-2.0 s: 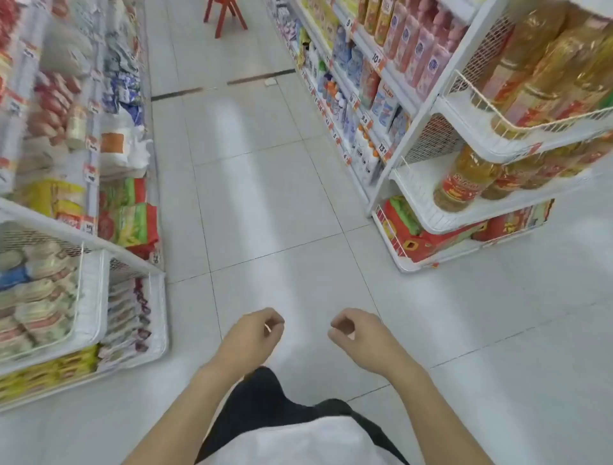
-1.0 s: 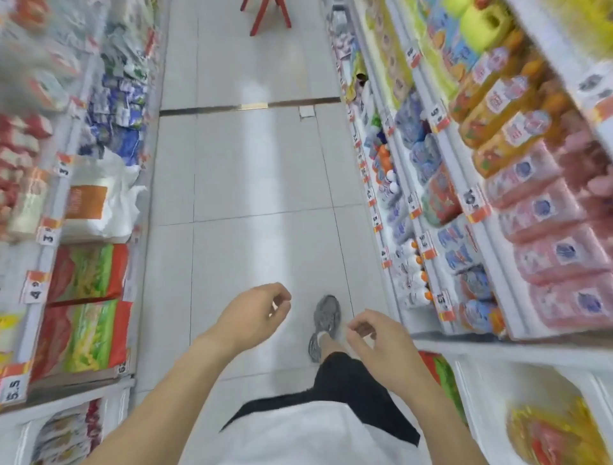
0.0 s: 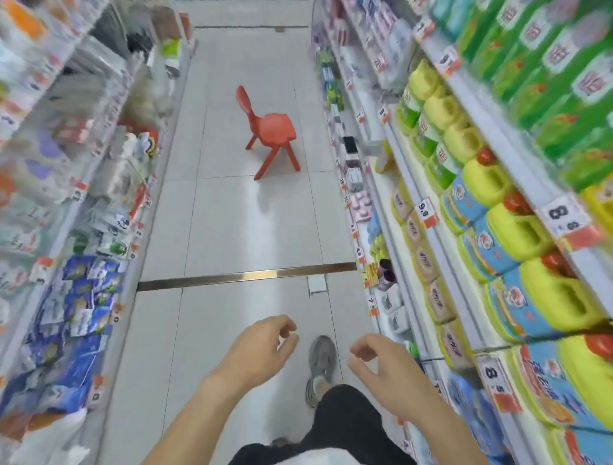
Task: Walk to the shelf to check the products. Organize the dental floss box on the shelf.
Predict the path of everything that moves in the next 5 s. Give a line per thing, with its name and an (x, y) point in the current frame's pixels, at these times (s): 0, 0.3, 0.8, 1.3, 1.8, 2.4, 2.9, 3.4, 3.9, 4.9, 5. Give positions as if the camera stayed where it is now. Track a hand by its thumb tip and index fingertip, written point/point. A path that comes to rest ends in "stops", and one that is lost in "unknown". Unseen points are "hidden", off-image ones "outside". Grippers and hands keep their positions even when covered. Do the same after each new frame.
red and blue floss box: hidden hidden hidden hidden hidden hidden hidden (353, 70) (353, 61) (357, 57) (358, 57)
left hand: (297, 333)/(296, 329) (301, 210)/(301, 213) (285, 102)/(285, 107) (303, 36)/(303, 41) (325, 11)/(323, 17) (337, 18)/(338, 23) (343, 55)/(348, 56) (350, 73)/(356, 71) (354, 61)/(358, 61) (359, 49)/(361, 59) (361, 48)/(362, 58)
right hand: (350, 358)/(350, 354) (337, 213)/(336, 214) (308, 97)/(309, 101) (320, 44)/(321, 46) (337, 15)/(337, 19) (344, 25)/(345, 26) (346, 71)/(351, 75) (353, 80)/(360, 84) (357, 80)/(361, 81) (365, 75)/(363, 82) (365, 75)/(362, 81)

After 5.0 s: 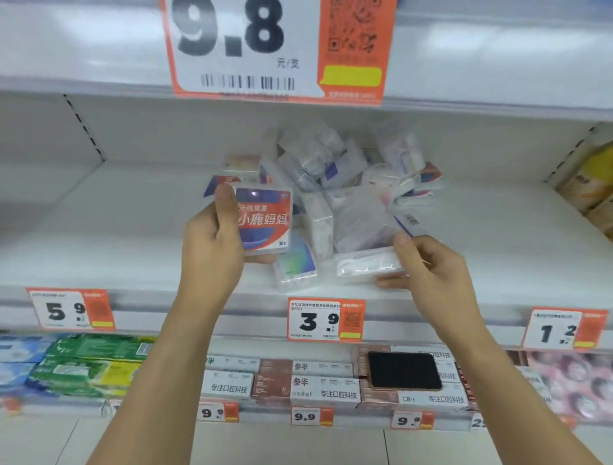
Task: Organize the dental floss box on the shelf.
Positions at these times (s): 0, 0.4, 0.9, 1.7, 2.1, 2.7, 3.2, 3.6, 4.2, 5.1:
red and blue floss box: (262, 220) (269, 222) (353, 242) (476, 264) (456, 260) (545, 262) (609, 284) (601, 278) stops
red and blue floss box: (276, 176) (276, 176) (276, 176) (356, 201) (428, 241) (502, 250) (552, 280) (546, 276) stops
clear floss box with pink and yellow label: (369, 264) (344, 278) stops
large clear floss pick box: (362, 219) (362, 219) (362, 219) (362, 219) (362, 219) (362, 219) (362, 219) (362, 219) (353, 218) (337, 229)
large clear floss pick box: (231, 222) (231, 222) (231, 222) (231, 222) (231, 222) (231, 222) (231, 222) (231, 222) (231, 222) (196, 238)
left hand: (223, 186)/(258, 207) (258, 214)/(258, 201) (291, 239)/(288, 216) (328, 193)/(347, 179) (424, 255)/(424, 224) (511, 235)/(480, 213) (553, 274)/(518, 262) (387, 246)/(377, 228) (346, 261)/(327, 207) (206, 258)/(195, 220)
right hand: (398, 234)/(384, 254) (390, 241)/(391, 249) (355, 249)/(372, 219) (517, 264)/(536, 249) (486, 261)/(512, 242) (601, 261)/outside outside (439, 273)/(438, 253) (364, 235)/(381, 208) (347, 222)/(383, 187)

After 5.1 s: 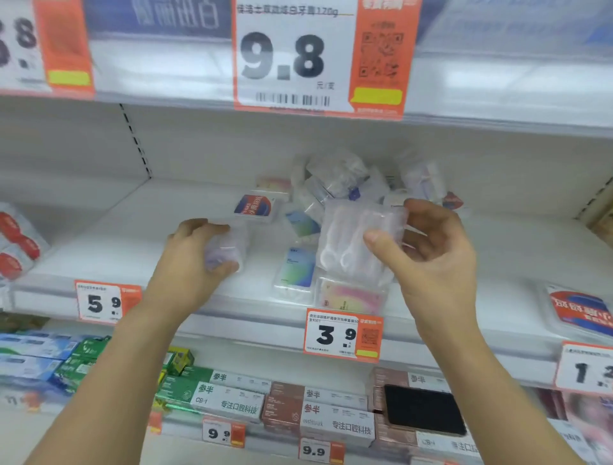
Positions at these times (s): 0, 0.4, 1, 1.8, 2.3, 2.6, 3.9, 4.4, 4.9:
large clear floss pick box: (359, 242) (208, 243) (154, 240) (153, 247) stops
large clear floss pick box: (226, 247) (156, 254) (99, 257) stops
red and blue floss box: (255, 205) (251, 206) (244, 208) (236, 221) (299, 248) (307, 250) (597, 310) (611, 309) (611, 309)
red and blue floss box: hidden (368, 250) (368, 250) (368, 250) (368, 250) (371, 251) outside (594, 271) (594, 271)
red and blue floss box: (431, 252) (431, 252) (431, 252) (431, 252) (431, 252) (431, 252) (431, 252) (431, 252) (427, 228)
left hand: (234, 266)/(227, 230) (158, 263)/(136, 237) (154, 240)/(148, 223) (232, 221)/(205, 191) (310, 252)/(288, 210) (326, 256)/(305, 216) outside/(583, 272) (573, 303)/(546, 265) (438, 219)/(429, 226)
right hand: (369, 233)/(404, 204) (183, 232)/(212, 208) (215, 224)/(220, 208) (224, 252)/(221, 217) (387, 254)/(391, 230) (373, 262)/(373, 244) outside outside (445, 274)/(459, 238)

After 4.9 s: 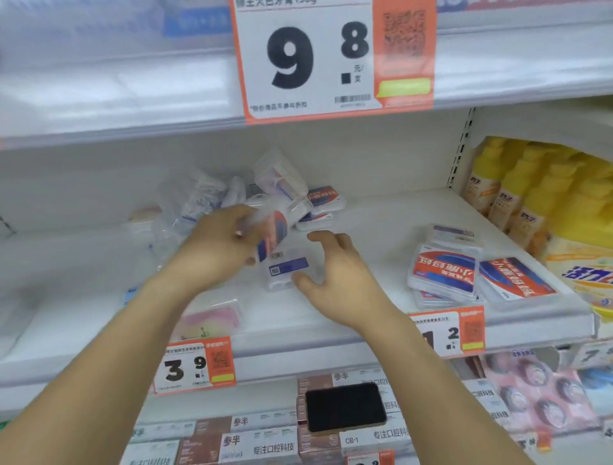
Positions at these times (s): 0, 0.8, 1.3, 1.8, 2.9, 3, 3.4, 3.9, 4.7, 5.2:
red and blue floss box: (270, 230) (349, 225) (433, 250) (397, 255) stops
red and blue floss box: (290, 268) (414, 203) (501, 254) hidden hidden hidden hidden hidden hidden hidden
small clear floss box with pink label: (263, 220) (263, 220) (263, 220) (263, 220) (257, 223) (250, 246) (258, 271) stops
large clear floss pick box: (192, 198) (192, 198) (192, 198) (192, 198) (192, 198) (192, 198) (192, 198) (175, 202) (4, 267) outside
red and blue floss box: hidden hidden hidden hidden (202, 217) (202, 217) (202, 217) (202, 217) (202, 217) (189, 231)
left hand: (269, 220)/(269, 228) (356, 233)/(361, 213) (443, 286)/(436, 236) (369, 266)/(364, 243) (187, 300)/(171, 258) (188, 299)/(172, 256) (185, 296)/(179, 261) (179, 299)/(180, 274) outside outside
right hand: (297, 272)/(310, 232) (373, 215)/(407, 181) (473, 277)/(495, 235) (443, 205)/(453, 191) (238, 237)/(250, 216) (226, 267)/(236, 243) (217, 215)/(220, 180) (177, 218)/(184, 177) outside (28, 245)/(19, 226)

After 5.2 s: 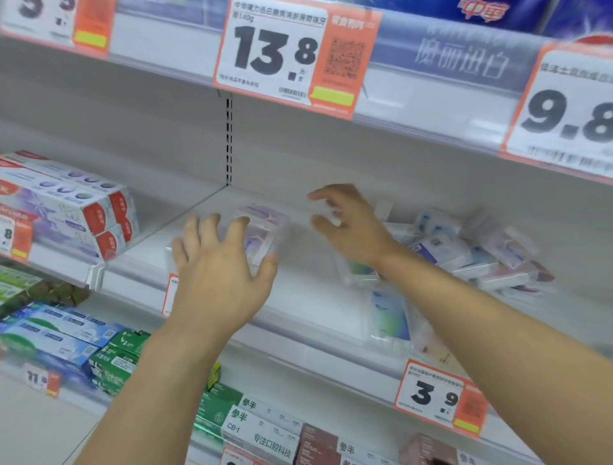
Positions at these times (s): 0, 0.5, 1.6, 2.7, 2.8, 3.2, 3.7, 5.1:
red and blue floss box: (443, 252) (392, 232) (431, 246) outside outside outside stops
red and blue floss box: (381, 247) (370, 256) (365, 240) outside outside outside outside outside
large clear floss pick box: (506, 244) (506, 244) (506, 244) (506, 244) (506, 244) (506, 244) (506, 244) (375, 236)
left hand: (271, 255)/(249, 224) (392, 268)/(375, 226) (379, 241)/(356, 225) outside outside outside (527, 356)/(469, 330) (369, 226)/(349, 184)
right hand: (315, 216)/(311, 198) (410, 242)/(402, 217) (485, 265)/(461, 248) outside outside outside (524, 301)/(530, 261) (364, 266)/(364, 213)

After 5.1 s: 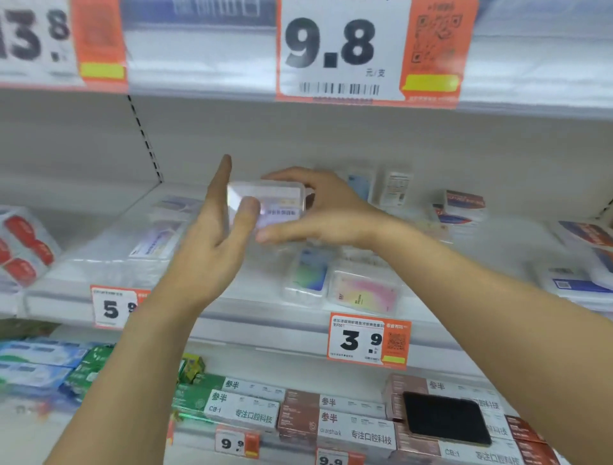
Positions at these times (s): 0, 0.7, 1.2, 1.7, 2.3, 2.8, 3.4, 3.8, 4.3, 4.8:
large clear floss pick box: (267, 204) (131, 207) (140, 213) hidden hidden hidden hidden hidden hidden hidden
red and blue floss box: (465, 203) (465, 203) (464, 203) (463, 203) (535, 237) outside outside outside outside outside
red and blue floss box: (452, 219) (452, 219) (451, 218) (451, 217) (494, 240) (606, 240) outside outside outside outside
left hand: (251, 195)/(232, 157) (173, 264)/(103, 208) (347, 260)/(344, 232) (415, 296)/(408, 273) (495, 281)/(493, 231) outside/(594, 200) outside/(608, 236) outside/(590, 239) (612, 264)/(584, 220) (487, 281)/(455, 254)
right hand: (257, 236)/(261, 183) (141, 224)/(148, 175) (409, 206)/(418, 190) (446, 222)/(450, 195) (520, 238)/(529, 217) outside outside outside outside (528, 263)/(521, 243)

